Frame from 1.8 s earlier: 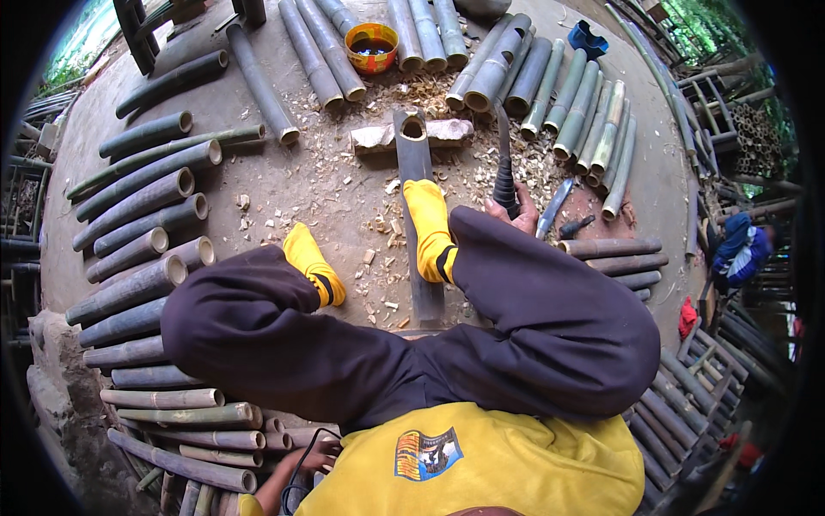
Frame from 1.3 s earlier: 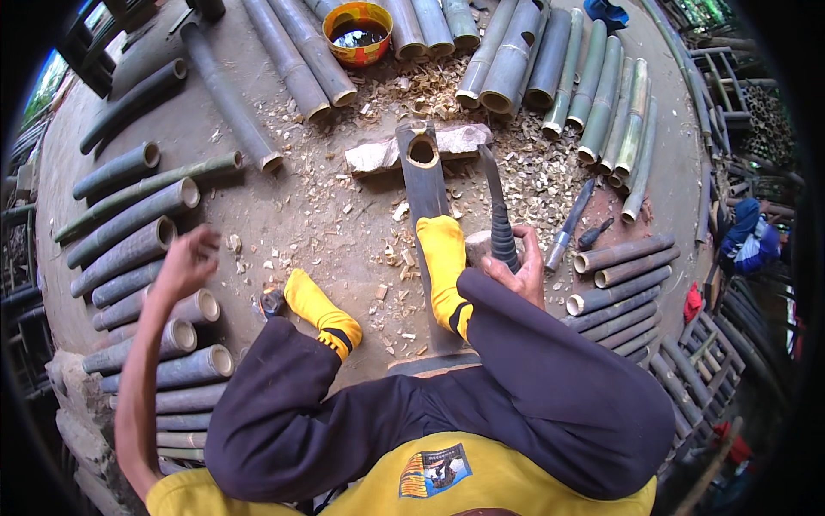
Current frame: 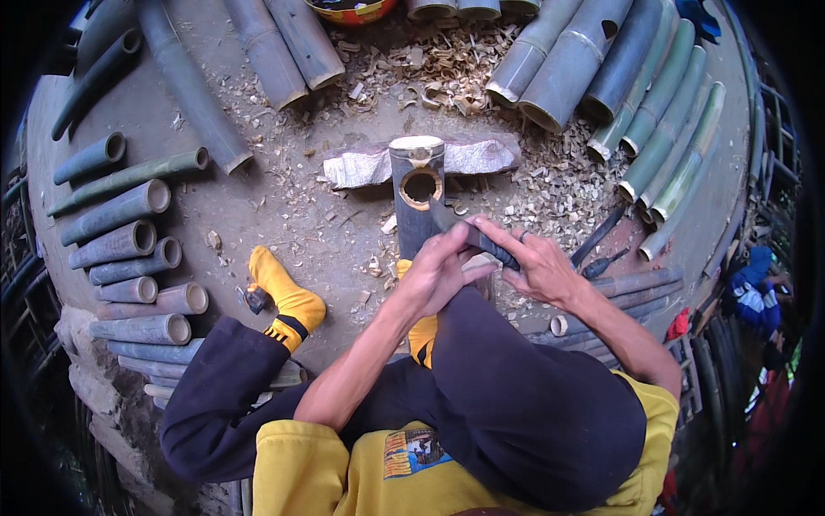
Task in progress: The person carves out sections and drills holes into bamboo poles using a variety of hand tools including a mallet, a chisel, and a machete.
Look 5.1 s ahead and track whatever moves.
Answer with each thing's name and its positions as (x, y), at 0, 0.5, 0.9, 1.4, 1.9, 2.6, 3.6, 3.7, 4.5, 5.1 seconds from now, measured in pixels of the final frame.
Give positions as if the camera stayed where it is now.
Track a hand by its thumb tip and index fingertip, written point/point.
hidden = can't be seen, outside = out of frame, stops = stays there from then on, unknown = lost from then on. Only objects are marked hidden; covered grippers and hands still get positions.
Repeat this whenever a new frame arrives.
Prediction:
curved carving knife with black wrapped handle: (474, 236) (452, 242) (465, 204) (469, 213) (466, 206) (447, 179) (342, 195) (362, 159) (343, 227) (396, 277)
left hand: (462, 234)/(483, 220) (446, 217)/(459, 229) (462, 190)/(477, 199) (462, 200)/(480, 201) (477, 203)/(484, 199) (440, 177)/(462, 166) (309, 201)/(307, 188) (321, 136)/(330, 128) (299, 230)/(311, 212) (396, 311)/(387, 293)
right hand: (510, 263)/(480, 224) (477, 270)/(449, 222) (501, 230)/(472, 193) (498, 211)/(474, 202) (494, 221)/(478, 194) (473, 175)/(465, 171) (353, 206)/(341, 179) (353, 180)/(360, 140) (355, 240)/(331, 213) (402, 281)/(399, 280)

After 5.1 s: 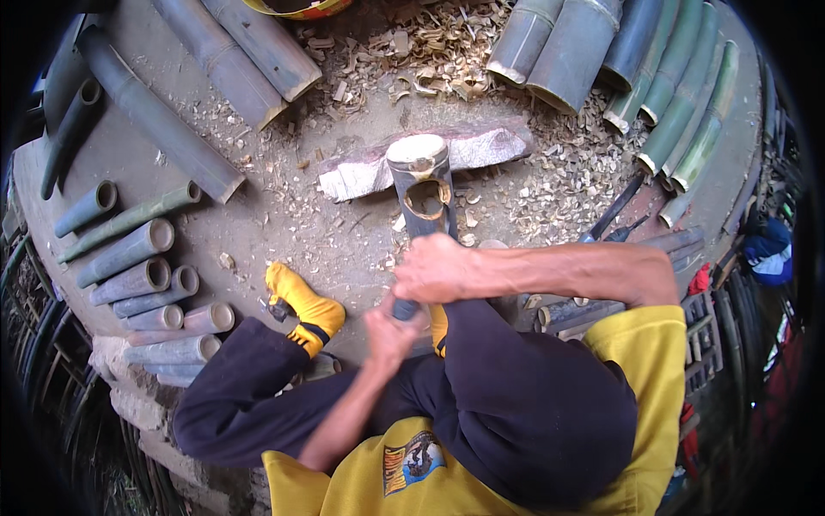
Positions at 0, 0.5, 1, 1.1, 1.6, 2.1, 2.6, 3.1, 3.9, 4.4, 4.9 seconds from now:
curved carving knife with black wrapped handle: (412, 277) (359, 209) (348, 220) (364, 247) (351, 231) (379, 253) (393, 156) (482, 230) (476, 199) (473, 181) (479, 224)
left hand: (417, 311)/(406, 293) (301, 211)/(308, 199) (318, 241)/(311, 216) (354, 281)/(344, 259) (314, 248)/(315, 227) (380, 286)/(369, 271) (337, 143)/(343, 125) (480, 320)/(456, 254) (462, 186)/(476, 184) (450, 180)/(466, 158) (469, 209)/(482, 219)
right hand: (419, 283)/(415, 282) (367, 210)/(347, 186) (362, 229)/(347, 221) (377, 251)/(361, 245) (366, 242)/(350, 219) (385, 264)/(389, 261) (388, 179)/(381, 157) (482, 278)/(489, 234) (510, 208)/(515, 196) (503, 149)/(501, 135) (515, 243)/(513, 232)

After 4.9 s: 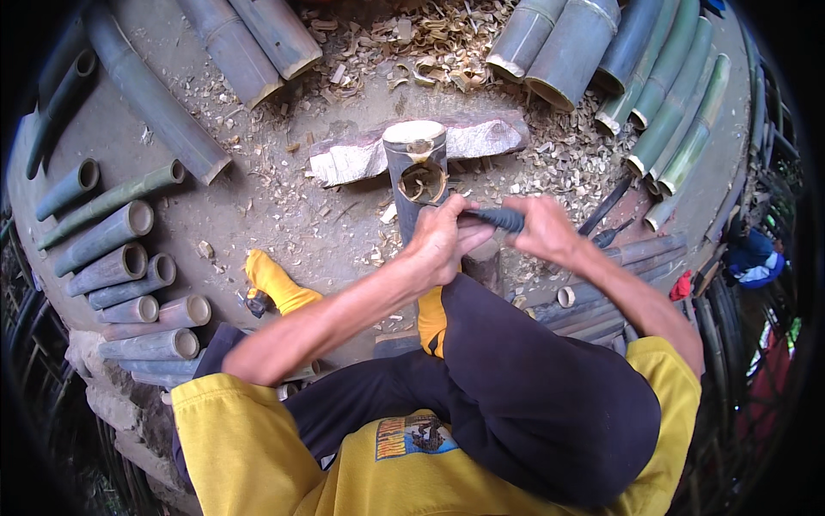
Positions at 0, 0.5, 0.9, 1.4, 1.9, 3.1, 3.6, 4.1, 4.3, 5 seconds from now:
curved carving knife with black wrapped handle: (474, 215) (477, 190) (449, 139) (456, 235) (347, 213) (369, 152) (384, 269) (375, 264) (419, 266) (406, 127)
left hand: (466, 199)/(478, 210) (483, 195)/(493, 189) (450, 181)/(477, 161) (423, 284)/(413, 257) (311, 242)/(310, 220) (313, 139)/(325, 121) (359, 293)/(355, 270) (374, 302)/(364, 286) (424, 296)/(405, 281) (354, 98)/(353, 95)
right hand: (510, 237)/(507, 226) (521, 204)/(518, 189) (479, 145)/(481, 136) (432, 276)/(414, 257) (349, 231)/(326, 209) (359, 168)/(362, 125) (367, 268)/(343, 252) (381, 275)/(365, 267) (422, 278)/(424, 271) (391, 152)/(401, 105)

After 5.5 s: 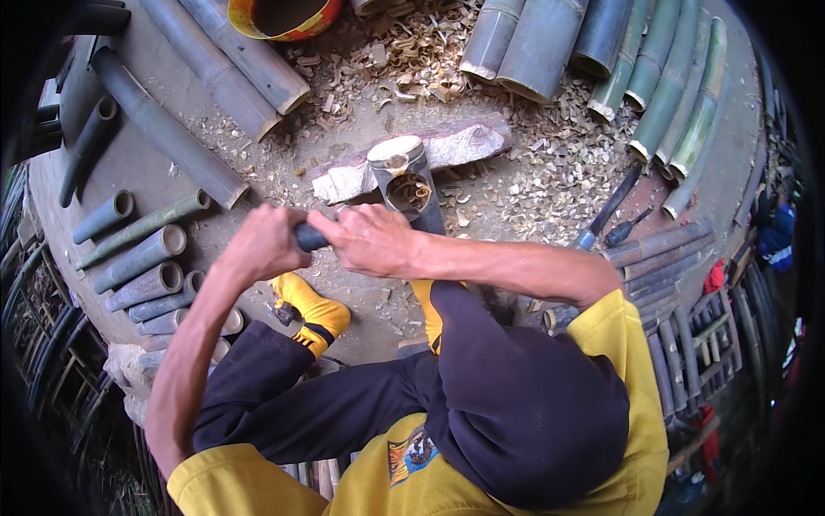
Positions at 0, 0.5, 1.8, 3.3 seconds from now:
curved carving knife with black wrapped handle: (338, 231) (412, 261) (468, 220) (565, 177)
left hand: (304, 259)/(306, 235) (418, 294)/(406, 281) (478, 207)/(464, 214) (284, 194)/(270, 184)
right hand: (346, 244)/(324, 224) (412, 276)/(413, 269) (490, 252)/(496, 216) (548, 203)/(571, 191)

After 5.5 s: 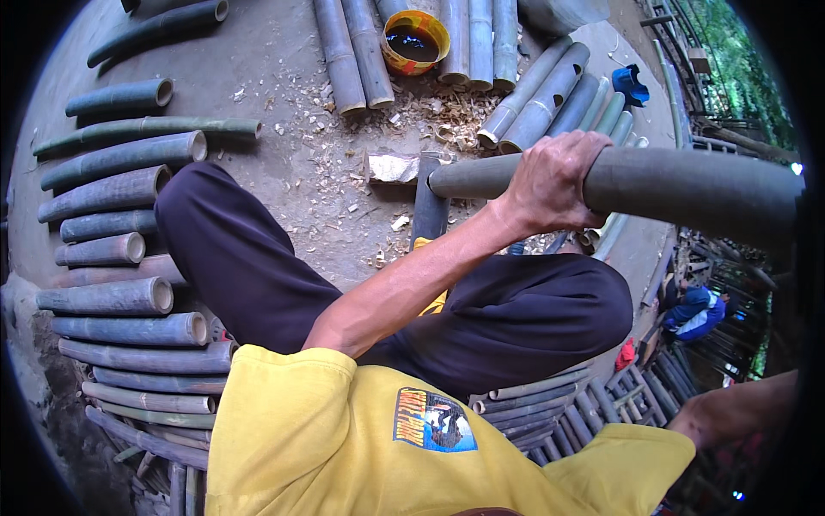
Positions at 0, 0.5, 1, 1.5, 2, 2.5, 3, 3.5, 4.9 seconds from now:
curved carving knife with black wrapped handle: hidden (524, 241) (524, 241) (513, 227) (527, 211) (447, 48) (449, 110) (392, 191) (385, 174)
long gray-green bamboo pole: (606, 178) (591, 183) (577, 155) (514, 158) (494, 94) (293, 157) (349, 88) stops
left hand: (603, 207)/(609, 149) (595, 213)/(599, 153) (567, 194)/(575, 139) (539, 185)/(532, 109) (519, 122)/(489, 58) (302, 126)/(288, 132) (463, 166)/(441, 133) (359, 179)/(375, 162) (364, 170)/(369, 156)

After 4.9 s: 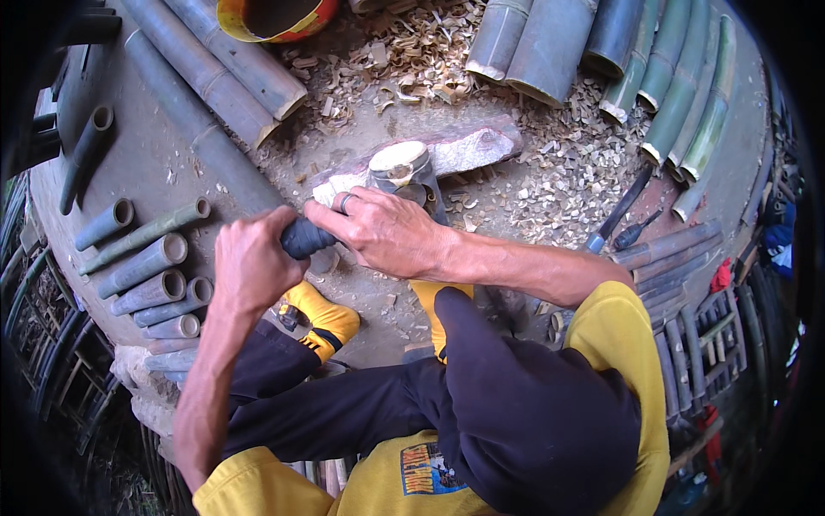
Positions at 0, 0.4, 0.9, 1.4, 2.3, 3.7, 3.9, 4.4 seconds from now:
curved carving knife with black wrapped handle: (329, 228) (369, 177) (377, 270) (371, 240) (483, 217) (484, 246) (466, 255) (469, 190)
left hand: (292, 255)/(292, 226) (314, 160)/(322, 152) (365, 312)/(360, 288) (348, 286)/(339, 264) (472, 309)/(449, 264) (469, 235)/(488, 254) (455, 240)/(463, 261) (456, 190)/(472, 173)
right hand: (350, 234)/(315, 209) (380, 197)/(372, 146) (383, 274)/(366, 265) (368, 260)/(358, 253) (478, 281)/(483, 237) (509, 286)/(478, 232) (474, 299)/(462, 241) (500, 183)/(492, 167)

